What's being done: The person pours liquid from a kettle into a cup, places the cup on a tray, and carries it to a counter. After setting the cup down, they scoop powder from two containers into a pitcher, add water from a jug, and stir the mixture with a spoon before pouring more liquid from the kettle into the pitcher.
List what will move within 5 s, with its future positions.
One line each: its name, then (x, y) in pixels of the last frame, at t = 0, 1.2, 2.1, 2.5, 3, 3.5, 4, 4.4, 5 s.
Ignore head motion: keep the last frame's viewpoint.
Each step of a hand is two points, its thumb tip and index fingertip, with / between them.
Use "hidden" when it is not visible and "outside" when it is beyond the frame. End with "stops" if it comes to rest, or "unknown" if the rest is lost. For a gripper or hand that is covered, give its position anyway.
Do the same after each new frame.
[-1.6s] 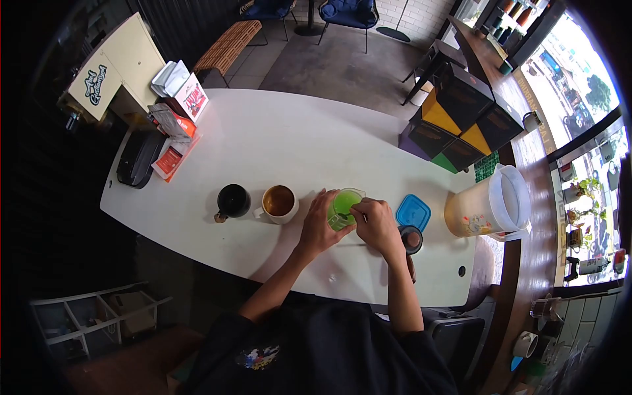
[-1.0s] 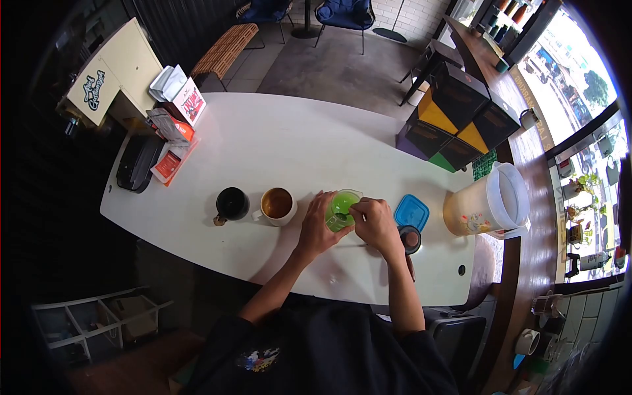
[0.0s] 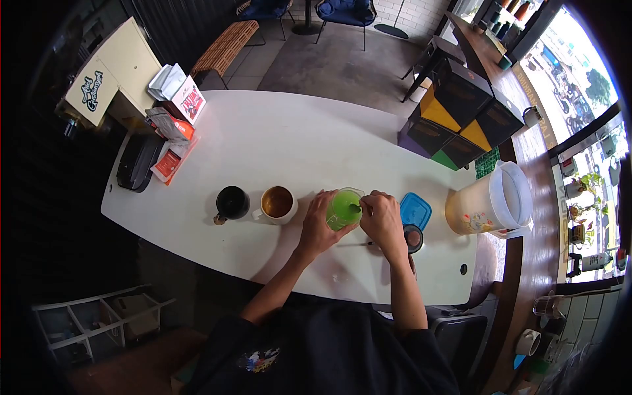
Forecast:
metal spoon: (357, 208) (356, 203) (389, 203) (384, 205) (440, 213) (423, 218) stops
right hand: (365, 203)/(364, 203) (365, 203)/(363, 202) (416, 210)/(411, 204) (407, 213)/(403, 208) (455, 222)/(452, 221) (434, 229)/(431, 231) (428, 238)/(430, 231) (425, 237)/(428, 228) (528, 242)/(532, 238)

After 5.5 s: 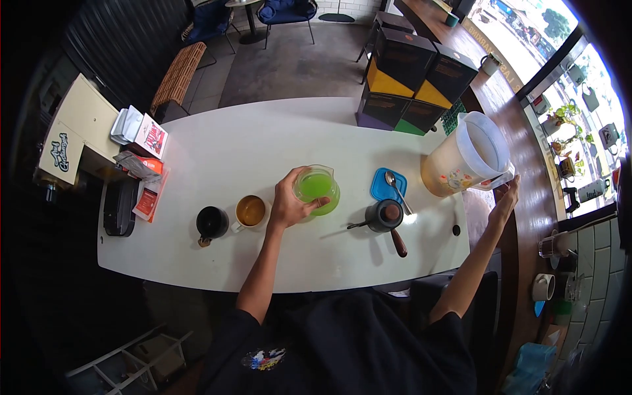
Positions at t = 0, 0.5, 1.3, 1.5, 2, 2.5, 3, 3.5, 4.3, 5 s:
black gooseneck kettle with wooden handle: (384, 215) (384, 215) (384, 215) (384, 215) (384, 215) (384, 215) (384, 215) (383, 216) (388, 170) (353, 151)
right hand: (517, 176)/(508, 170) (511, 172)/(503, 173) (507, 176)/(500, 185) (507, 175)/(502, 188) (507, 176)/(497, 180) (506, 175)/(498, 185) (449, 200)/(461, 192) (392, 242)/(399, 205) (398, 200)/(396, 160) (373, 186)/(339, 166)

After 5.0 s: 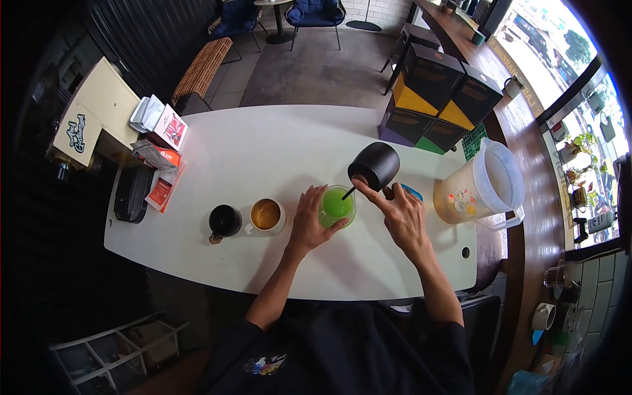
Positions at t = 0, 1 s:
black gooseneck kettle with wooden handle: (374, 166) (360, 170)
right hand: (390, 203)/(359, 180) (383, 203)/(344, 194)

